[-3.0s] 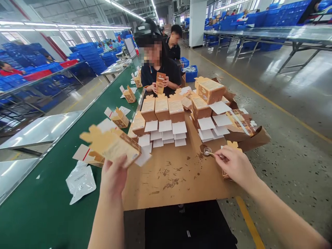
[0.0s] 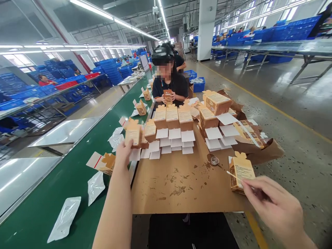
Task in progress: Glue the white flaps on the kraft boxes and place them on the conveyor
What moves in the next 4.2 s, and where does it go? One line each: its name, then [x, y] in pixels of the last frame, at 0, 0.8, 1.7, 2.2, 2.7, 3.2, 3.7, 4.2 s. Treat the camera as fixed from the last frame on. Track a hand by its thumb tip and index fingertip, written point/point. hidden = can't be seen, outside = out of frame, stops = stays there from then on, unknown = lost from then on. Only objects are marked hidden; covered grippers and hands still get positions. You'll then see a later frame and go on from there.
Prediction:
cotton swab: [233, 176] [218, 160] [194, 191] [202, 194] [199, 191] [207, 193] [209, 190] [188, 193]
kraft box with white flaps: [134, 134] [158, 179] [152, 180] [148, 181] [101, 181] [102, 168] stops
kraft box with white flaps: hidden [146, 122] [146, 122] [146, 122] [146, 122] [148, 122] [138, 123] [154, 177]
left hand: [132, 137]/[131, 140] [167, 184]/[159, 177] unknown
right hand: [241, 181]/[240, 189] [220, 160]/[222, 168] [200, 193]/[196, 202] [209, 196]/[206, 205] [207, 194]/[205, 202] [215, 195]/[212, 203] [218, 194]/[216, 201] [195, 194]/[192, 203]

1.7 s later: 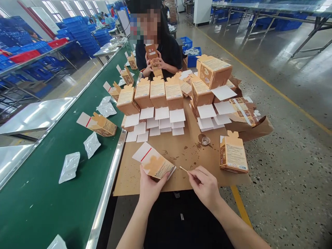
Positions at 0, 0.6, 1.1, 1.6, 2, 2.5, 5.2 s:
cotton swab: [185, 170] [192, 173] [189, 171] [197, 173] [199, 170] [178, 173] [203, 169]
kraft box with white flaps: [139, 164] [134, 166] [73, 171] [95, 98] stops
kraft box with white flaps: [127, 100] [127, 100] [127, 100] [130, 100] [115, 101] [142, 161] [73, 163]
kraft box with white flaps: hidden hidden hidden hidden hidden [123, 108] [104, 103]
right hand: [190, 172]/[186, 180] [199, 175]/[195, 182] [197, 174]/[194, 180] [204, 175]/[201, 182] [207, 174]/[205, 181] [185, 173]/[181, 181] [211, 174]/[209, 181]

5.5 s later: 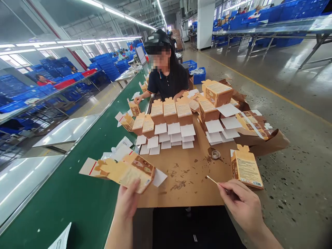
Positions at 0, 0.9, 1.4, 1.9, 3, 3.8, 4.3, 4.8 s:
cotton swab: [213, 181] [219, 153] [177, 184] [193, 187] [204, 187] [219, 186] [219, 153] [202, 173]
kraft box with white flaps: [134, 173] [157, 167] [157, 167] [165, 173] [132, 119] stops
kraft box with white flaps: [139, 124] [139, 124] [139, 124] [139, 124] [139, 124] [131, 128] [149, 174] [159, 170]
left hand: [139, 174]/[135, 164] [166, 172]/[156, 167] [165, 171]/[155, 166] [172, 181]/[157, 175] [112, 177]/[77, 188] [131, 133]/[127, 135] [152, 186]/[152, 173] [161, 175]/[157, 170]
right hand: [219, 185]/[218, 193] [219, 155]/[219, 162] [180, 182]/[180, 193] [199, 188]/[196, 198] [210, 191]/[210, 199] [228, 192]/[226, 198] [223, 153]/[223, 160] [208, 174]/[205, 180]

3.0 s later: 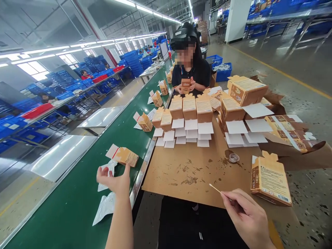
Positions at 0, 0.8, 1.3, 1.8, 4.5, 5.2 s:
cotton swab: [216, 189] [232, 190] [236, 158] [214, 174] [218, 189] [185, 189]
kraft box with white flaps: [158, 117] [150, 121] [162, 165] [172, 163] [132, 145] [132, 145]
kraft box with white flaps: [167, 120] hidden hidden hidden hidden [169, 164]
left hand: [130, 162]/[104, 166] [149, 126]/[145, 127] [164, 177]/[164, 165] [173, 169]/[169, 163] unknown
right hand: [222, 194]/[220, 202] [243, 199]/[240, 204] [241, 158]/[240, 166] [221, 176]/[217, 182] [225, 195]/[224, 203] [188, 193]/[188, 206]

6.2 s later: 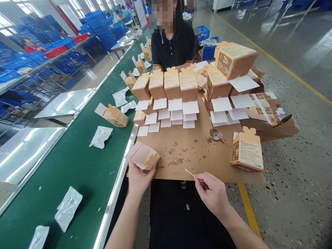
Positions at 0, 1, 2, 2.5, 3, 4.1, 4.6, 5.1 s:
cotton swab: [190, 173] [223, 141] [198, 154] [177, 164] [192, 165] [194, 164] [205, 166] [211, 163]
kraft box with white flaps: [145, 157] [102, 127] stops
kraft box with white flaps: [140, 117] [138, 117] [147, 147] [151, 148] [162, 157] [91, 150] [52, 136] [52, 136]
kraft box with white flaps: hidden hidden [152, 76] [152, 76] [152, 76] [152, 76] [152, 76] [152, 104]
left hand: [154, 164]/[137, 157] [137, 115]/[136, 118] [158, 155]/[151, 149] [164, 157]/[153, 149] [168, 165]/[155, 160] [116, 157]/[95, 160] unknown
right hand: [197, 176]/[194, 184] [231, 140]/[228, 147] [204, 155]/[200, 159] [181, 165]/[177, 173] [199, 168]/[194, 173] [201, 168]/[199, 174] [211, 171]/[208, 175] [219, 168]/[215, 173]

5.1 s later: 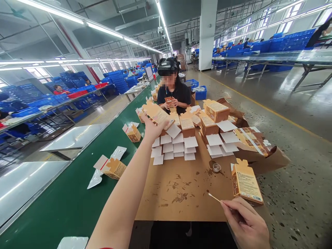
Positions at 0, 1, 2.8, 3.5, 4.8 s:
cotton swab: [215, 198] [178, 209] [210, 200] [216, 200] [198, 201]
kraft box with white flaps: [159, 140] [155, 183] [110, 182] stops
kraft box with white flaps: hidden [158, 117] [158, 117] [157, 116] [164, 193]
right hand: [223, 203]/[220, 209] [184, 208]/[181, 221] [215, 207]/[215, 213] [222, 205]/[220, 211] [204, 206]/[201, 213]

